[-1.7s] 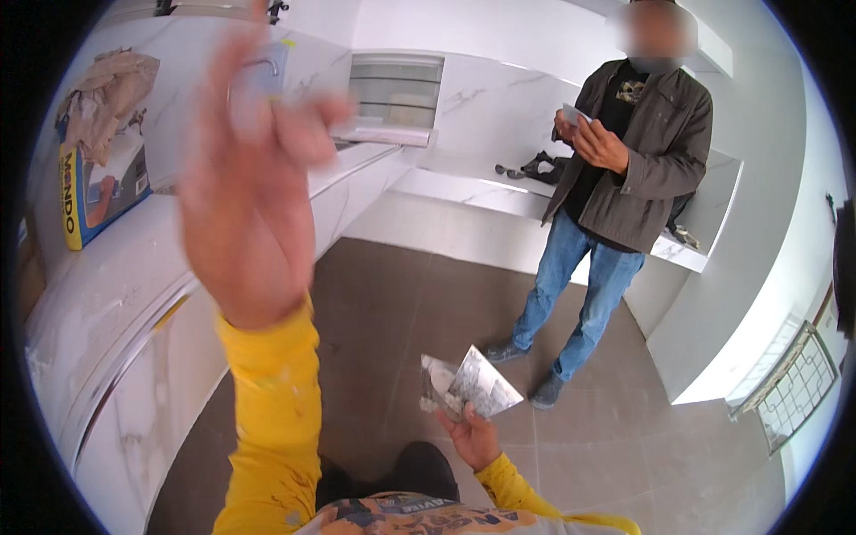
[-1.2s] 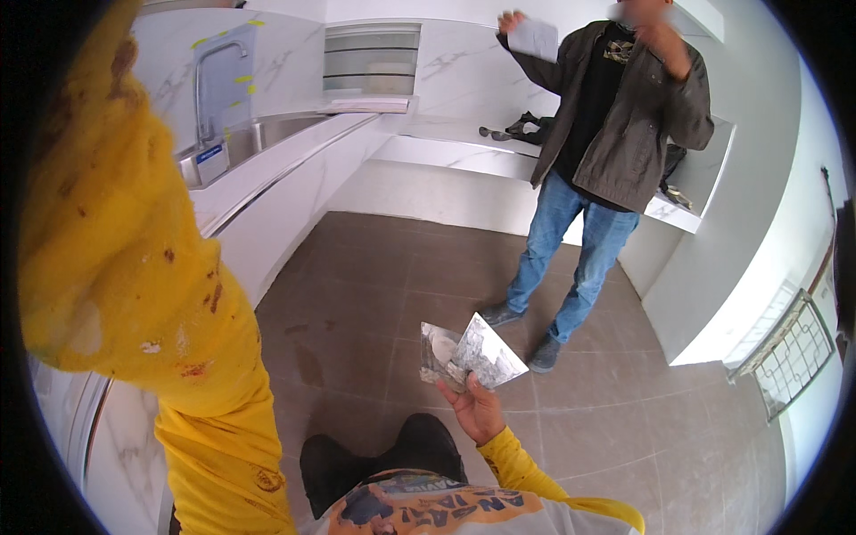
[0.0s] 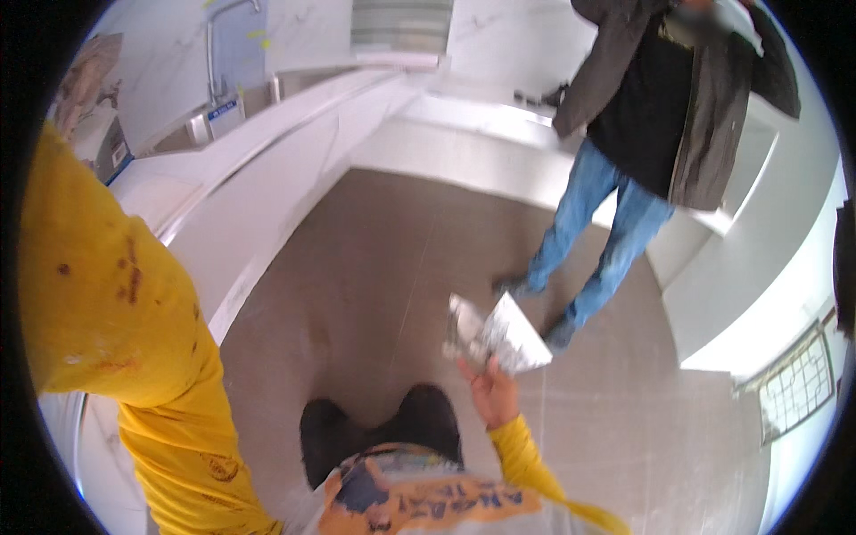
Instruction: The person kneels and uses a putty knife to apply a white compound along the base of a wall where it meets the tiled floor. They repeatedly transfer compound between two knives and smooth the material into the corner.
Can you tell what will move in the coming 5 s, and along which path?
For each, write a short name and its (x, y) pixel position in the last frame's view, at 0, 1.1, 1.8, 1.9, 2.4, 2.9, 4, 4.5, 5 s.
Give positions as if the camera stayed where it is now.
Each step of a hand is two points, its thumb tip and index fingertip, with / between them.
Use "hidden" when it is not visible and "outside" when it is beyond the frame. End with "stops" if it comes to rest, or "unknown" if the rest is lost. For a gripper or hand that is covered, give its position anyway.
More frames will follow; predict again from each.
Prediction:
metal putty knife: (464, 329) (463, 334) (402, 357) (381, 355) (356, 333) (364, 318) (407, 320) (413, 327) (388, 297)
metal putty knife: (512, 337) (512, 345) (456, 351) (440, 347) (464, 349) (470, 320) (454, 303) (470, 305) (529, 278)
left hand: (127, 194)/(127, 191) (214, 128)/(221, 115) (372, 389)/(393, 381) (370, 373)/(395, 360) (346, 350)/(353, 328) (352, 342)/(354, 310) (415, 314)/(439, 284) (396, 326)/(443, 305) (350, 306)/(370, 293)
right hand: (495, 359)/(495, 338) (493, 365)/(489, 347) (450, 379)/(437, 358) (435, 377)/(419, 354) (467, 372)/(468, 367) (496, 328)/(482, 317) (492, 311)/(472, 301) (499, 308)/(487, 303) (566, 312)/(547, 263)

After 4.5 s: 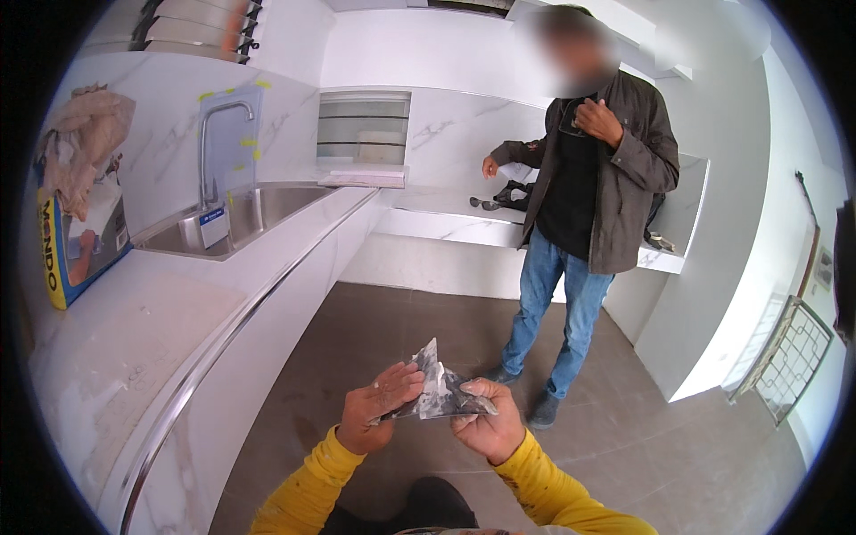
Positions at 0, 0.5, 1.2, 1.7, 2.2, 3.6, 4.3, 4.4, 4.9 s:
metal putty knife: (399, 408) (374, 389) (374, 378) (336, 402) hidden (359, 333) (344, 312) (335, 308) (441, 321)
metal putty knife: (441, 387) (484, 358) (416, 363) (458, 444) (420, 327) (420, 407) (369, 324) (357, 320) (450, 341)
left hand: (384, 410)/(420, 387) (343, 399)/(358, 388) (348, 367)/(364, 356) (317, 391)/(329, 390) (326, 383)/(339, 386) (351, 316)/(370, 330) (341, 298)/(355, 302) (330, 294)/(343, 297) (443, 305)/(450, 315)
right hand: (465, 386)/(454, 383) (516, 377)/(496, 344) (442, 394)/(409, 380) (453, 460)/(454, 452) (352, 359)/(357, 352) (415, 420)/(406, 418) (465, 446)/(475, 460) (492, 467)/(510, 476) (510, 486)/(529, 494)

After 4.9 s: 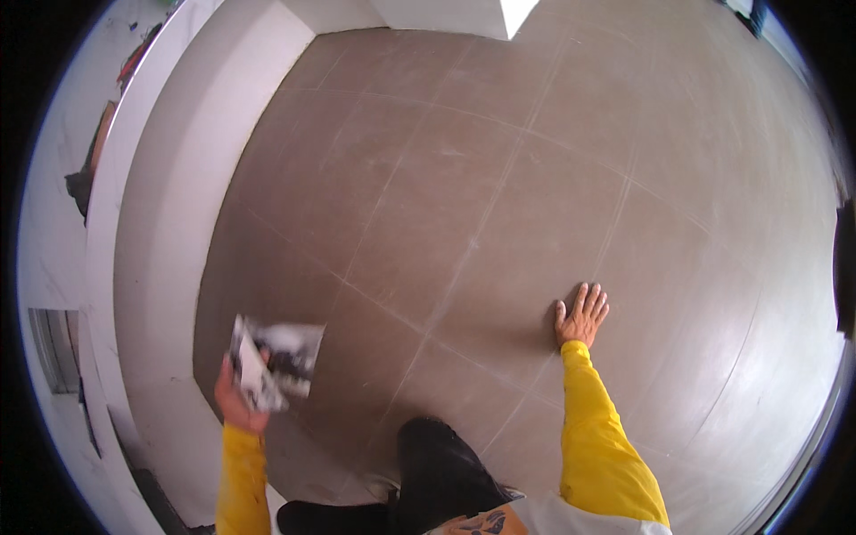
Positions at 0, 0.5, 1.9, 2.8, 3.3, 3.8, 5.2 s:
metal putty knife: (253, 368) (404, 142) (401, 27) (262, 88) (303, 56) (321, 53) (259, 126)
metal putty knife: (292, 354) (454, 148) (424, 22) (317, 64) (333, 30) (347, 24) (492, 77)
left hand: (225, 361)/(244, 343) (377, 113)/(401, 117) (381, 12)/(401, 11) (252, 81)/(263, 76) (295, 45)/(309, 44) (317, 38)/(332, 39) (254, 125)/(256, 123)
right hand: (563, 304)/(589, 285) (575, 307)/(599, 289) (497, 132)/(515, 115) (331, 55)/(331, 54) (352, 31)/(330, 31) (361, 30)/(339, 30) (493, 81)/(497, 80)

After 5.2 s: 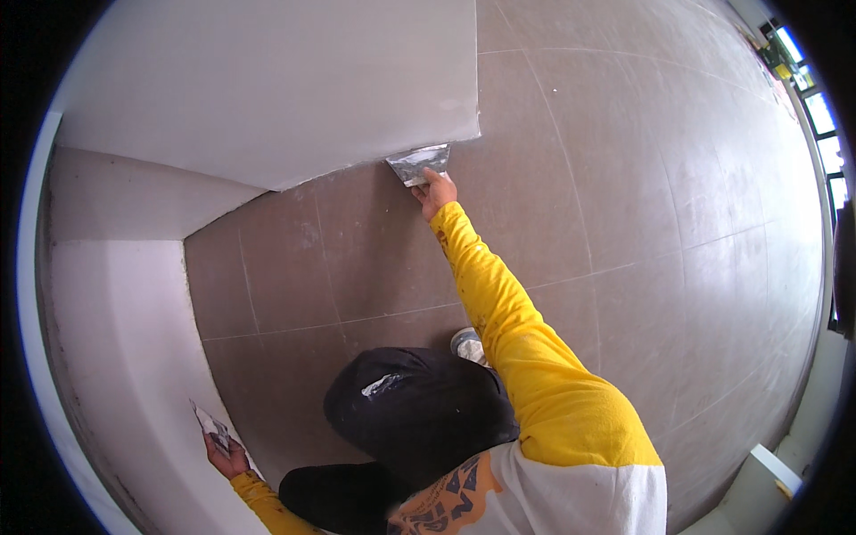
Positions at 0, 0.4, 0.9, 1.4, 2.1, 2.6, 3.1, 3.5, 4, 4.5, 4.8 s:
metal putty knife: (419, 165) (420, 161) (400, 149) (430, 160) (418, 141) (447, 155) (451, 151) (458, 145) (428, 147) (453, 138) (440, 155)
right hand: (426, 170)/(426, 163) (424, 159)/(424, 156) (393, 150)/(401, 139) (432, 167)/(437, 155) (407, 137)/(415, 129) (449, 158)/(454, 146) (452, 155)/(460, 141) (462, 143)/(467, 136) (424, 150)/(438, 136) (458, 131)/(474, 128) (445, 155)/(466, 137)

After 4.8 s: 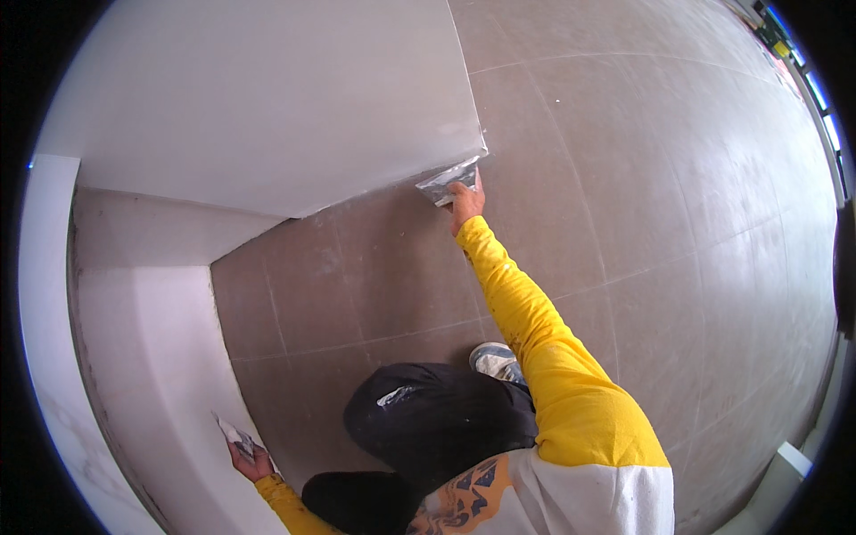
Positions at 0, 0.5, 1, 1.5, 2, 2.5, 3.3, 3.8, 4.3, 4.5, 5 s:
metal putty knife: (238, 439) (238, 436) (238, 435) (280, 337) (255, 411) (253, 436) (236, 418) (191, 397) (201, 400) (201, 395) (195, 393)
metal putty knife: (448, 182) (428, 164) (463, 163) (294, 301) (526, 156) (520, 140) (263, 348) (342, 247) (433, 163) stops
left hand: (230, 441)/(227, 432) (231, 440)/(228, 431) (228, 440)/(227, 430) (249, 349)/(261, 324) (229, 418)/(229, 395) (244, 447)/(238, 424) (204, 413)/(211, 370) (165, 408)/(166, 375) (184, 407)/(183, 390) (183, 400)/(183, 385) (178, 395)/(180, 378)
right hand: (452, 181)/(472, 161) (427, 169)/(453, 153) (461, 162)/(471, 148) (370, 308)/(297, 310) (534, 166)/(529, 143) (530, 135)/(520, 131) (368, 356)/(290, 405) (379, 258)/(339, 241) (443, 172)/(451, 153) (438, 168)/(449, 150) (433, 157)/(442, 145)

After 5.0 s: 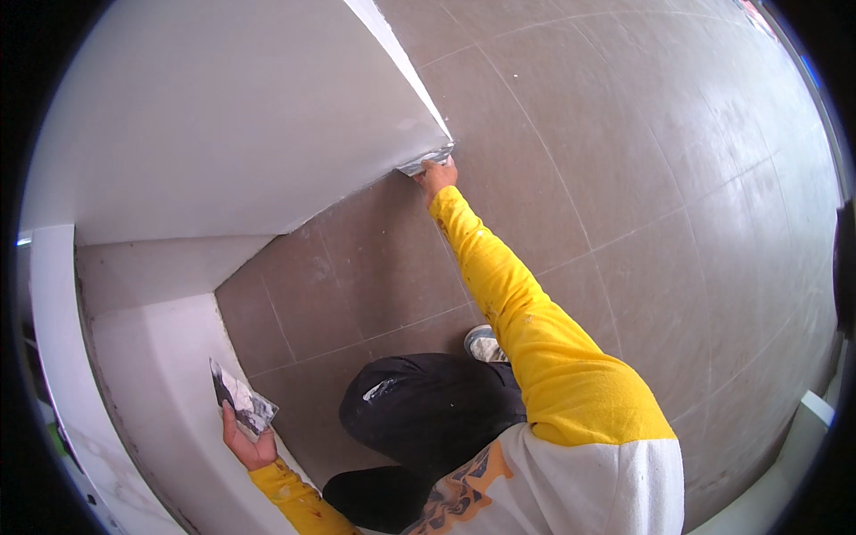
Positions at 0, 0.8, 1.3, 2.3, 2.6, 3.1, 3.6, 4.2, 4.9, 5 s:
metal putty knife: (242, 401) (242, 399) (243, 402) (255, 414) (254, 423) (252, 420) (252, 419) (237, 411) (248, 399) (250, 398)
metal putty knife: (425, 162) (385, 168) (427, 157) (476, 133) (472, 139) (459, 95) (458, 118) (439, 156) (387, 197) (411, 192)
left hand: (227, 406)/(226, 391) (224, 405)/(226, 387) (227, 405)/(228, 390) (239, 418)/(239, 404) (240, 426)/(240, 413) (237, 423)/(236, 409) (238, 425)/(237, 410) (250, 423)/(223, 404) (230, 406)/(230, 389) (231, 404)/(230, 387)
right hand: (424, 160)/(430, 149) (386, 180)/(403, 155) (423, 161)/(434, 144) (477, 117)/(478, 119) (481, 130)/(480, 129) (462, 89)/(461, 89) (461, 104)/(462, 106) (444, 155)/(446, 148) (405, 193)/(406, 172) (424, 187)/(426, 171)

